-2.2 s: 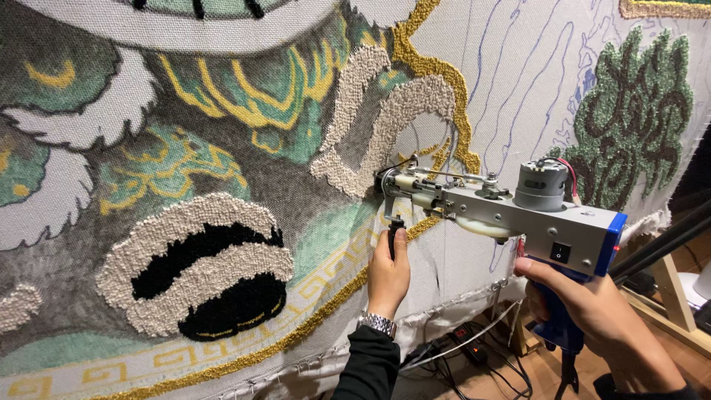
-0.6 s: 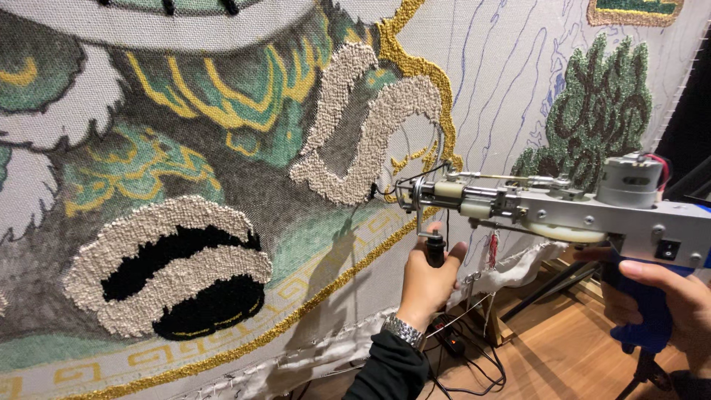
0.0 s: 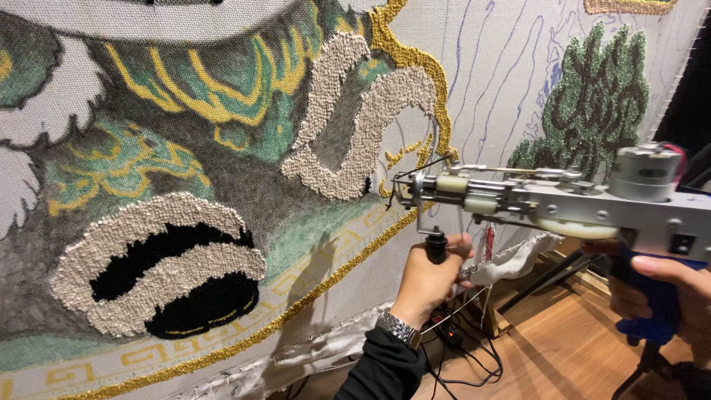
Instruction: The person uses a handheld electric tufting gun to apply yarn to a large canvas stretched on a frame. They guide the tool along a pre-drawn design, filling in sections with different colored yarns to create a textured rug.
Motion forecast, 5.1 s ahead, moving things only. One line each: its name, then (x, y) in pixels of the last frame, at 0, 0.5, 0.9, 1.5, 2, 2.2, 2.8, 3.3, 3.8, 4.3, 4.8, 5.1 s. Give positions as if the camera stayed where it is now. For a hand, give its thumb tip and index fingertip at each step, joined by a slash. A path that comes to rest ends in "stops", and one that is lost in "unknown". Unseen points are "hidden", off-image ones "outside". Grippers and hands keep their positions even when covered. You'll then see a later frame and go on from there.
silver and blue tufting gun: (598, 213) (548, 214) (541, 213) (533, 213) (532, 211) (533, 212) (502, 212) (489, 220) (491, 213) (491, 211) (494, 209) (497, 212)
black yarn strand: (424, 167) (430, 253) (425, 249) (420, 247) (418, 239) (419, 239) (397, 251) (396, 257) (382, 208) (393, 242) (396, 249) (399, 252)
left hand: (463, 246)/(469, 239) (433, 250)/(439, 248) (431, 252)/(435, 256) (426, 250)/(426, 256) (426, 241)/(426, 242) (426, 241)/(425, 241) (411, 239)/(397, 234) (399, 233)/(395, 233) (392, 227)/(389, 223) (393, 223)/(389, 220) (393, 219)/(389, 216) (398, 222)/(391, 217)
right hand: (634, 260)/(588, 252) (578, 255)/(568, 267) (571, 253)/(573, 279) (565, 253)/(553, 266) (562, 252)/(553, 263) (563, 253)/(557, 265) (522, 256)/(520, 269) (504, 266)/(499, 276) (498, 257)/(502, 279) (500, 255)/(505, 274) (500, 253)/(507, 279) (501, 255)/(495, 263)

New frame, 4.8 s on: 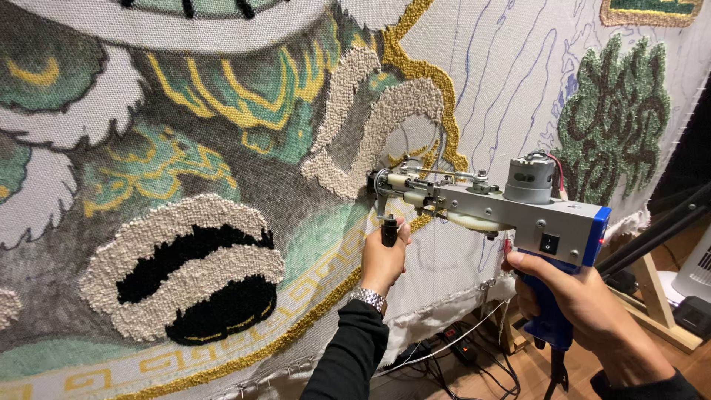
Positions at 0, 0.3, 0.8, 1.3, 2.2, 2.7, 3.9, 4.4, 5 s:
silver and blue tufting gun: (509, 214) (511, 218) (563, 221) (586, 222) (553, 229) (544, 227) (546, 225) (529, 224) (509, 226)
black yarn strand: (411, 253) (413, 256) (457, 259) (465, 255) (445, 263) (439, 258) (438, 258) (426, 262) (411, 265)
left hand: (409, 224)/(403, 221) (414, 227)/(405, 222) (457, 247)/(457, 245) (473, 252)/(468, 253) (451, 261)/(452, 268) (448, 254)/(445, 255) (447, 254)/(445, 252) (433, 249)/(427, 252) (413, 246)/(419, 248)
right hand: (516, 256)/(523, 283) (517, 259)/(511, 267) (593, 267)/(583, 279) (619, 268)/(586, 271) (583, 271)/(588, 283) (570, 264)/(580, 290) (574, 264)/(575, 277) (556, 264)/(549, 275) (521, 270)/(520, 281)

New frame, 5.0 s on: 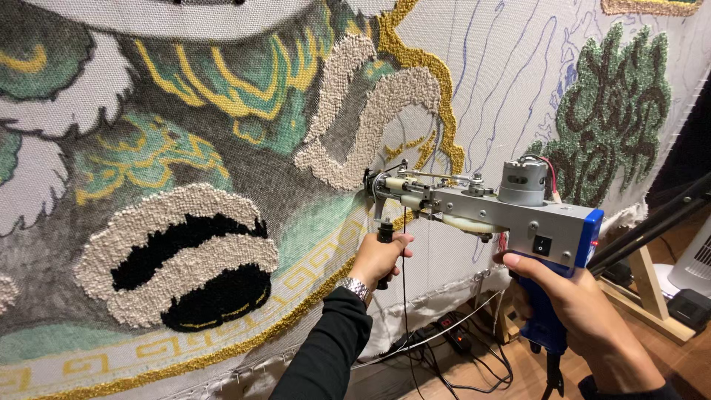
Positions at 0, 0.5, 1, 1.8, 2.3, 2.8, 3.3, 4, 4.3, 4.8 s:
silver and blue tufting gun: (502, 217) (502, 217) (499, 215) (492, 216) (497, 212) (498, 211) (500, 208) (501, 202) stops
black yarn strand: (403, 256) (403, 256) (401, 256) (399, 255) (404, 256) (420, 237) (431, 252) (424, 238) (428, 244) (465, 245)
left hand: (405, 236)/(411, 239) (408, 238)/(405, 244) (406, 233)/(405, 240) (402, 230)/(403, 236) (404, 223)/(403, 245) (403, 219)/(403, 228) (404, 214)/(402, 238) (404, 208)/(402, 231) (404, 206)/(402, 227) (405, 204)/(402, 222)
right hand: (513, 261)/(512, 272) (510, 255)/(507, 272) (509, 255)/(505, 269) (502, 254)/(494, 265) (506, 253)/(511, 273) (504, 253)/(509, 271) (506, 250)/(508, 269) (507, 242)/(506, 267) (507, 240)/(503, 261) (508, 240)/(509, 260)

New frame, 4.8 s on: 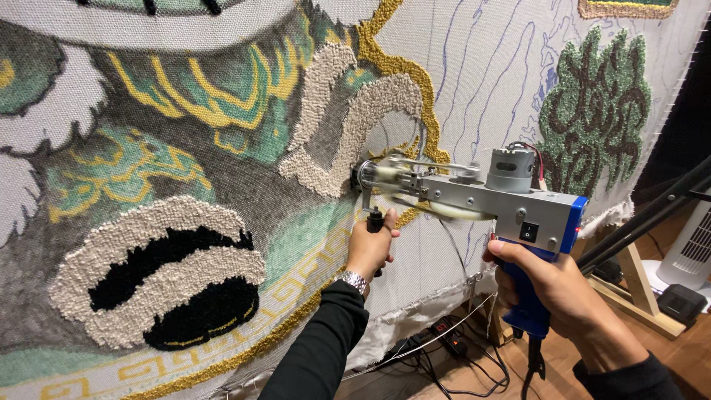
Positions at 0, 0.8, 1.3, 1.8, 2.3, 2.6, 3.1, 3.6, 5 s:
silver and blue tufting gun: (490, 204) (489, 203) (491, 202) (524, 210) (581, 211) (587, 201) (537, 166) (480, 163) (489, 185)
black yarn strand: (455, 250) (456, 242) (439, 251) (440, 246) (467, 257) (467, 258) (459, 274) (446, 255) (406, 261)
left hand: (395, 211)/(393, 229) (394, 209)/(391, 227) (394, 206)/(393, 226) (429, 225)/(419, 209) (468, 237)/(475, 235) (462, 235)/(470, 236) (433, 217)/(445, 213) (392, 217)/(402, 216) (386, 219)/(397, 218)
right hand: (496, 245)/(498, 264) (495, 245)/(502, 269) (496, 245)/(502, 267) (551, 256)/(547, 263) (622, 256)/(580, 256) outside/(603, 242) (479, 340)/(481, 346) (695, 395)/outside (538, 152)/(530, 150)

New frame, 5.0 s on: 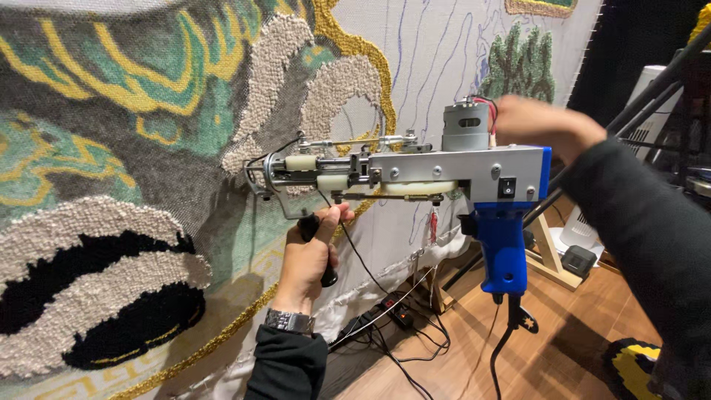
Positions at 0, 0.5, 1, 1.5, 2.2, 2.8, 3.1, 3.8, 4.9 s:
silver and blue tufting gun: (439, 170) (448, 172) (491, 197) (486, 199) (480, 199) (467, 198) (456, 203) (433, 211) (434, 198)
black yarn strand: (358, 253) (363, 260) (376, 217) (379, 227) (375, 226) (364, 247) (358, 257) (344, 262) (355, 259)
left hand: (334, 211)/(346, 208) (348, 217)/(359, 215) (387, 235)/(382, 225) (384, 240)/(391, 242) (379, 244)/(386, 246) (372, 235)/(373, 233) (362, 229)/(366, 234) (347, 229)/(350, 236) (343, 216)/(343, 217)
right hand: (481, 135)/(473, 134) (531, 197)/(475, 214) (518, 222)/(512, 239) (514, 226)/(513, 241) (507, 228)/(504, 245) (492, 229)/(491, 245) (479, 240)/(479, 256) (440, 255)/(440, 270) (440, 243)/(439, 260)

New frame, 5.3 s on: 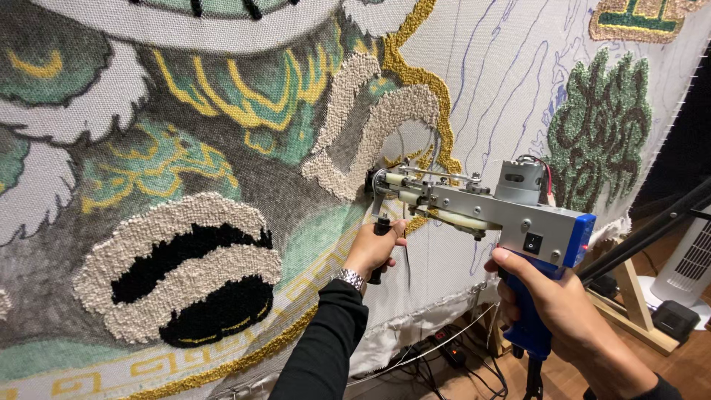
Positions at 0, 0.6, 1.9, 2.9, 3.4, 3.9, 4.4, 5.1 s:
silver and blue tufting gun: (498, 213) (500, 211) (594, 222) (546, 236) (537, 233) (514, 236) (497, 230) (496, 224)
black yarn strand: (407, 261) (424, 257) (457, 260) (439, 274) (432, 273) (415, 271) (407, 265) (415, 273)
left hand: (403, 222)/(402, 225) (405, 221)/(403, 224) (465, 236)/(467, 245) (445, 264)/(445, 270) (439, 261)/(438, 268) (421, 250)/(412, 248) (408, 242)/(405, 237) (406, 234)/(404, 230)
right hand: (500, 255)/(492, 272) (502, 252)/(497, 272) (627, 271)/(598, 274) (577, 276)/(577, 291) (568, 273)/(564, 293) (532, 277)/(527, 293) (509, 274)/(513, 287) (509, 263)/(510, 280)

